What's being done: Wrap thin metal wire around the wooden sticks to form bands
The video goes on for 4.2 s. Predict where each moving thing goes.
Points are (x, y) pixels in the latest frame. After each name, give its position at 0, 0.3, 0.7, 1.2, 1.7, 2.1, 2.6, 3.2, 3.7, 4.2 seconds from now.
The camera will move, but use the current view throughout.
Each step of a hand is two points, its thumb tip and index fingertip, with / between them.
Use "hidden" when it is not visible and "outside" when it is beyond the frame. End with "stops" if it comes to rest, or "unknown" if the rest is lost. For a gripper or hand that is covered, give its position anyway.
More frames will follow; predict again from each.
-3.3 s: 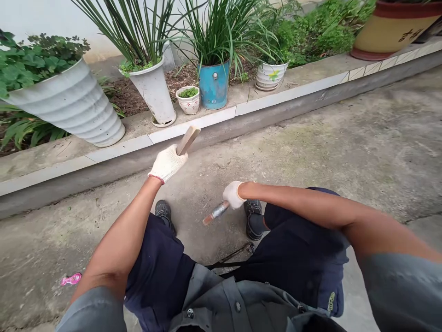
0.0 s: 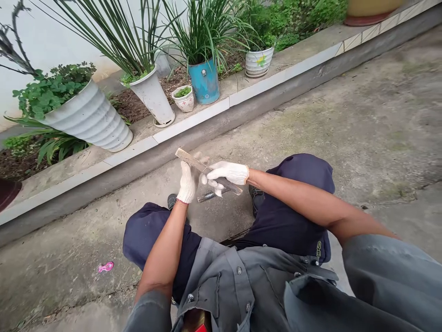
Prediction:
plain wooden stick with a few wire turns: (209, 172) (222, 161) (229, 143) (215, 151) (229, 137) (216, 139) (226, 138) (214, 131) (221, 153) (219, 131)
thin metal wire: (202, 173) (211, 169) (209, 161) (205, 159) (212, 151) (203, 154) (210, 153) (203, 141) (206, 152) (209, 145)
right hand: (207, 179)/(206, 181) (213, 169)/(218, 172) (228, 151)/(230, 148) (216, 155)/(217, 155) (228, 142)/(227, 142) (215, 145)/(217, 145) (226, 144)/(226, 145) (211, 136)/(214, 135) (230, 153)/(226, 154) (219, 136)/(220, 135)

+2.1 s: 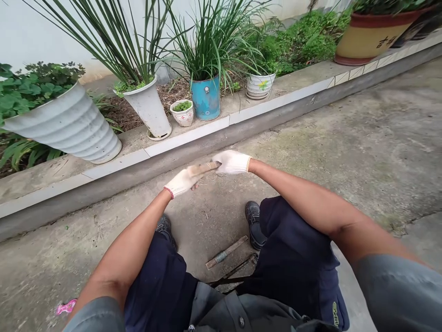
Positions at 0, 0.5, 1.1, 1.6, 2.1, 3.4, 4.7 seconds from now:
plain wooden stick with a few wire turns: (218, 163) (229, 161) (217, 153) (223, 179) (222, 153) (228, 171) (216, 173)
thin metal wire: (203, 179) (210, 178) (203, 165) (206, 177) (210, 169) (212, 178) (205, 183)
left hand: (205, 175)/(204, 182) (208, 182)/(205, 191) (209, 176)/(209, 183) (201, 175)/(201, 180) (215, 184)/(212, 192) (207, 180)/(208, 186) (207, 180)/(205, 186)
right hand: (217, 170)/(218, 169) (228, 169)/(228, 169) (213, 160)/(216, 158) (233, 179)/(228, 180) (222, 160)/(222, 158) (231, 177)/(228, 176) (217, 182)/(220, 179)

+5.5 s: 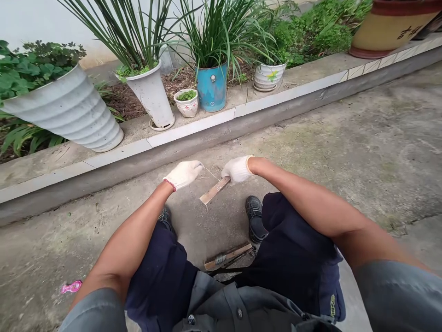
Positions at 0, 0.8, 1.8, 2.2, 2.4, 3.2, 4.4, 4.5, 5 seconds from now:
plain wooden stick with a few wire turns: (227, 180) (233, 160) (233, 160) (225, 149) (232, 142) (224, 157) (232, 147) (236, 147) (227, 175)
thin metal wire: (211, 173) (213, 168) (215, 168) (211, 160) (218, 162) (208, 166) (219, 164) (221, 167) (211, 177)
left hand: (202, 168)/(203, 174) (207, 165)/(206, 171) (208, 167)/(208, 174) (218, 172)/(217, 178) (223, 178)/(223, 182) (212, 168)/(211, 174) (225, 179)/(225, 185) (225, 180)/(225, 186) (209, 169)/(206, 176)
right hand: (235, 182)/(232, 182) (235, 164)/(235, 164) (236, 164)/(235, 165) (223, 157)/(226, 155) (234, 147)/(232, 145) (223, 165)/(226, 162) (232, 154)/(232, 150) (237, 156)/(236, 152) (230, 182)/(231, 180)

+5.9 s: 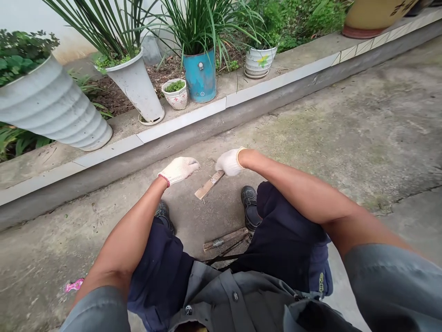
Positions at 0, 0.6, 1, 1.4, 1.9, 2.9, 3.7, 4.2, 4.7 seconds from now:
plain wooden stick with a few wire turns: (222, 172) (221, 142) (227, 167) (217, 141) (228, 165) (230, 159) (227, 143) (220, 165) (219, 141)
thin metal wire: (205, 172) (210, 159) (209, 169) (208, 154) (211, 167) (214, 166) (217, 161) (205, 169) (209, 158)
left hand: (199, 166)/(196, 173) (217, 173)/(218, 179) (203, 166)/(201, 173) (214, 165)/(215, 172) (202, 165)/(203, 170) (207, 171)/(207, 176) (217, 173)/(218, 177) (201, 164)/(200, 170) (214, 173)/(216, 175)
right hand: (231, 175)/(227, 175) (223, 149)/(222, 146) (230, 173)/(229, 170) (216, 149)/(220, 147) (233, 170)/(230, 168) (230, 165)/(228, 164) (231, 150)/(229, 147) (226, 167)/(224, 169) (223, 146)/(222, 144)

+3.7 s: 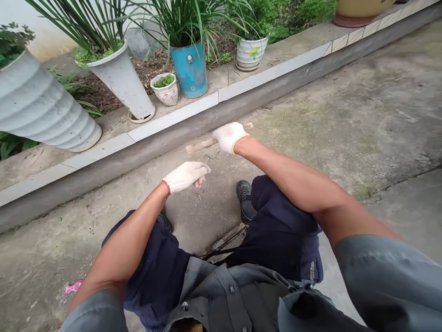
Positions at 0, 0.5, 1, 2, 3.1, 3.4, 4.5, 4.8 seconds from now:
plain wooden stick with a few wire turns: (219, 138) (212, 161) (210, 137) (206, 140) (210, 143) (223, 145) (218, 154) (214, 162)
thin metal wire: (209, 158) (197, 166) (201, 154) (195, 153) (198, 155) (206, 163) (201, 163) (197, 169)
left hand: (208, 170)/(210, 174) (192, 161)/(191, 167) (205, 170)/(208, 172) (201, 163)/(202, 171) (204, 168)/(204, 175) (204, 173)/(205, 179) (194, 167)/(194, 175) (202, 169)/(199, 177)
right hand: (223, 146)/(220, 143) (218, 164)/(216, 166) (215, 142)/(214, 140) (206, 149)/(208, 146) (210, 151)/(213, 148) (227, 152)/(224, 149) (224, 158)/(222, 157) (217, 170)/(219, 166)

